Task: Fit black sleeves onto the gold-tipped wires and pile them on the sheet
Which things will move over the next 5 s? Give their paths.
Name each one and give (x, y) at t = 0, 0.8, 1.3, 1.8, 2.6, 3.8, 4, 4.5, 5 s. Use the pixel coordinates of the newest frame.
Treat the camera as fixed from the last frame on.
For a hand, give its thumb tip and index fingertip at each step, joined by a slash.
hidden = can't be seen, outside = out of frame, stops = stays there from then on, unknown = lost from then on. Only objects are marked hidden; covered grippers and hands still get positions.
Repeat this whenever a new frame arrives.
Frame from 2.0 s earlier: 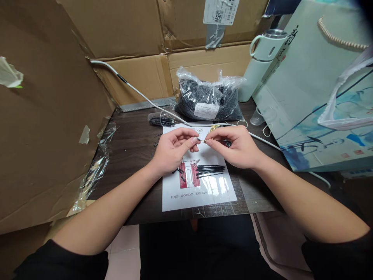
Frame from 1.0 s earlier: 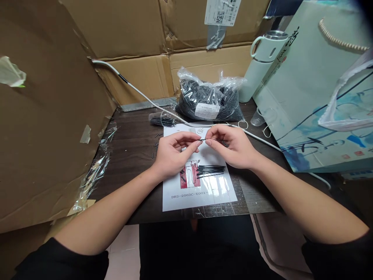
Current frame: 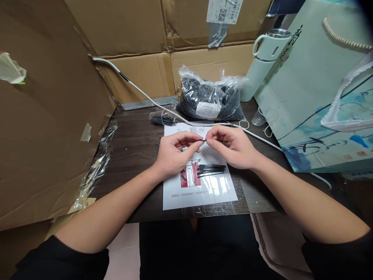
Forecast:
black wire with gold tip: (209, 140) (208, 139) (208, 141) (207, 143) (207, 143) (207, 144) (207, 144) (213, 149) (212, 165)
short black sleeve: (203, 140) (203, 139) (203, 141) (204, 142) (202, 144) (202, 143) (203, 144) (203, 152) (201, 165)
left hand: (206, 145)/(203, 140) (205, 145)/(202, 140) (206, 145)/(203, 140) (205, 146)/(203, 141) (204, 145)/(203, 146) (201, 147)/(203, 146) (200, 147)/(205, 146) (187, 144)/(193, 140) (172, 148)/(178, 149)
right hand: (208, 143)/(208, 144) (207, 142)/(207, 144) (207, 143)/(207, 146) (204, 143)/(208, 148) (206, 145)/(207, 147) (204, 146)/(208, 147) (205, 145)/(208, 148) (211, 150)/(210, 153) (211, 163)/(213, 168)

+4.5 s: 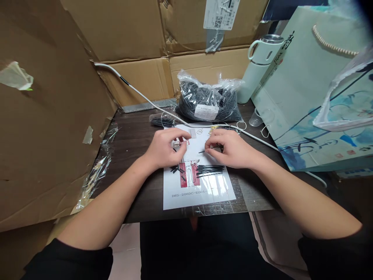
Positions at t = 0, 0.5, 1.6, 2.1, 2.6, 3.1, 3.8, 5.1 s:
black wire with gold tip: (211, 150) (211, 166) hidden hidden hidden hidden hidden hidden
short black sleeve: (202, 152) (200, 165) hidden hidden hidden hidden hidden hidden
black wire with gold tip: hidden hidden hidden (214, 142) (211, 138) (209, 140) stops
left hand: (186, 145)/(192, 141) (172, 149)/(177, 150) (202, 152)/(202, 148) (199, 148)/(202, 146) (199, 147)/(201, 145) (199, 144)/(200, 143) (202, 148)/(200, 141) (202, 144)/(200, 139)
right hand: (209, 151)/(208, 154) (209, 164)/(211, 168) (219, 145)/(221, 147) (218, 144)/(219, 147) (211, 140)/(208, 140) (208, 140)/(207, 142) (205, 144)/(205, 147) (209, 141)/(210, 148)

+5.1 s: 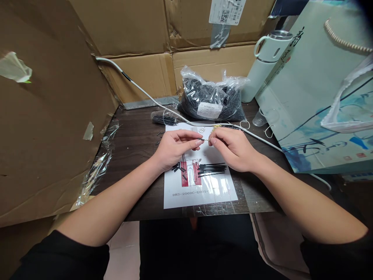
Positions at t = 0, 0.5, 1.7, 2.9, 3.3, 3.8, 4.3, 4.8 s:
black wire with gold tip: (210, 141) (210, 141) (210, 140) (210, 140) (214, 149) (213, 164) hidden hidden
short black sleeve: (203, 140) (205, 141) (204, 140) (205, 140) (204, 151) (204, 163) hidden hidden
left hand: (205, 143)/(202, 138) (206, 145)/(203, 139) (206, 145)/(203, 139) (206, 145)/(203, 139) (196, 148)/(197, 143) (178, 163)/(179, 163) stops
right hand: (212, 140)/(212, 147) (211, 143)/(210, 145) (210, 143)/(210, 144) (210, 143)/(211, 144) (213, 149)/(213, 152) (215, 162)/(216, 167) (222, 145)/(224, 148) (220, 145)/(222, 148)

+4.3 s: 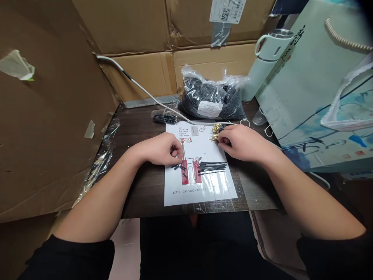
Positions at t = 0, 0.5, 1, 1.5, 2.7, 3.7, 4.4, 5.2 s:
left hand: (179, 162)/(180, 163) (181, 163)/(181, 162) (203, 153)/(202, 148) (205, 148)/(203, 144) stops
right hand: (222, 144)/(224, 147) (220, 143)/(222, 147) (219, 144)/(222, 147) (213, 142)/(211, 144) stops

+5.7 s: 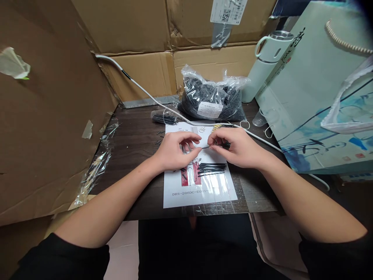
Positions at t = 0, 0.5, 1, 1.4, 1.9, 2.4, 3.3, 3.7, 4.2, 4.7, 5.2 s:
black wire with gold tip: (214, 145) (212, 159) hidden hidden hidden hidden hidden hidden hidden hidden hidden
short black sleeve: (205, 148) (204, 158) hidden hidden hidden hidden hidden hidden hidden hidden hidden
black wire with gold tip: hidden hidden hidden hidden (215, 141) (213, 140) (211, 146) stops
left hand: (200, 151)/(201, 143) (182, 166)/(178, 166) (182, 165)/(182, 166) (199, 159)/(197, 158) (198, 146)/(200, 145) (203, 150)/(200, 148) (203, 150)/(203, 150) stops
right hand: (214, 147)/(211, 147) (216, 161)/(210, 161) (219, 147)/(219, 146) (221, 143)/(223, 146) (219, 142)/(219, 145) (214, 141)/(214, 143) (214, 146)/(209, 149) (210, 147)/(210, 149) stops

